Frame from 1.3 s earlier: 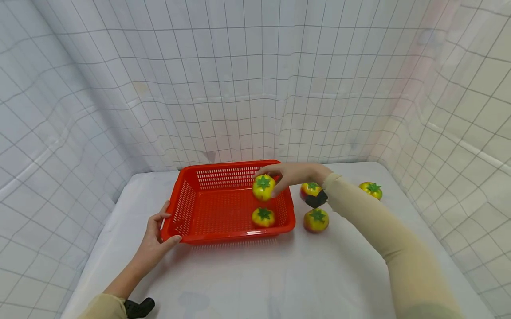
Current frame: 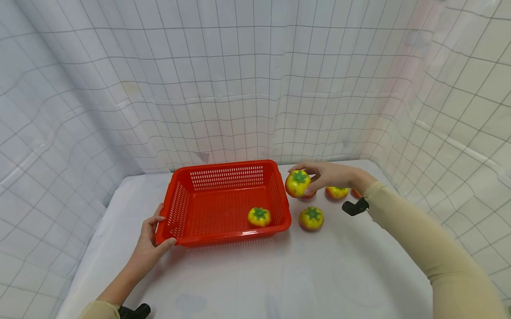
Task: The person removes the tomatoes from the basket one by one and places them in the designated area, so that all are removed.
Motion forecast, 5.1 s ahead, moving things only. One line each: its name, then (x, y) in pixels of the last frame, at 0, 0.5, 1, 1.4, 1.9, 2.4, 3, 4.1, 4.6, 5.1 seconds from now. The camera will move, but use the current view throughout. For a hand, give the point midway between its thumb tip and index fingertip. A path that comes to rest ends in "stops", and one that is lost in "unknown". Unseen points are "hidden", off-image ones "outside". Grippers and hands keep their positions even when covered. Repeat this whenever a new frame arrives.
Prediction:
yellow-red tomato with green top: (298, 183) (319, 189) (334, 203) (342, 211) (344, 214) stops
right hand: (289, 183) (310, 188) (327, 202) (335, 210) (335, 212) (334, 213) (334, 214) (337, 214) (339, 214) (348, 210)

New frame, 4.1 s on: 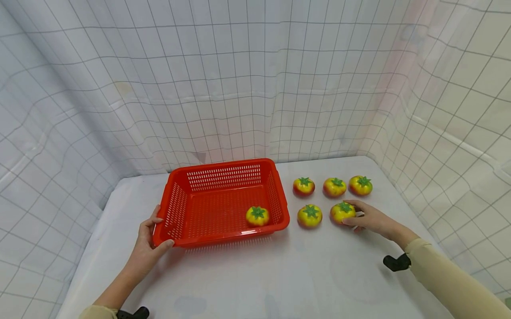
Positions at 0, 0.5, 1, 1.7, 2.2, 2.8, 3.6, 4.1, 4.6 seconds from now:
right hand: (335, 211) (337, 211) (346, 207) (343, 191) (316, 188) (285, 183) (252, 187) (244, 194) (244, 202)

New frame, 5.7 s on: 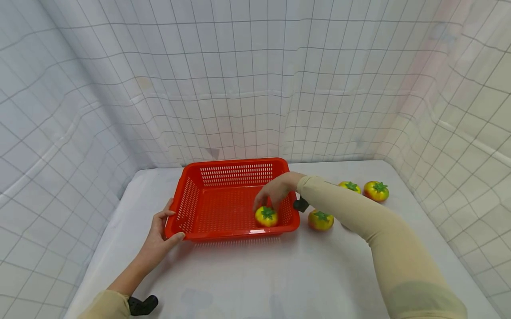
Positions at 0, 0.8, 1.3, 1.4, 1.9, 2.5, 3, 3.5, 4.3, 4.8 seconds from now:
yellow-red tomato with green top: (267, 216) (265, 217) (266, 218) (265, 218) (265, 217) (265, 216) (264, 209) (265, 203) (272, 194) (281, 189)
right hand: (257, 213) (255, 217) (258, 217) (258, 217) (258, 218) (256, 215) (255, 208) (256, 203) (264, 193) (273, 189)

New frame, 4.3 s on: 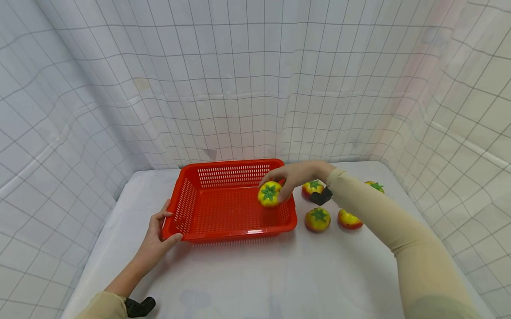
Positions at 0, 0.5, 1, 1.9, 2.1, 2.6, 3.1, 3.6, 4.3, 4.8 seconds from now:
yellow-red tomato with green top: (270, 194) (278, 190) (292, 185) (333, 185) (341, 188) (360, 194) (377, 203) (383, 210) (384, 217) (383, 218)
right hand: (261, 194) (270, 189) (284, 185) (324, 183) (333, 186) (352, 193) (369, 201) (375, 207) (376, 214) (376, 215)

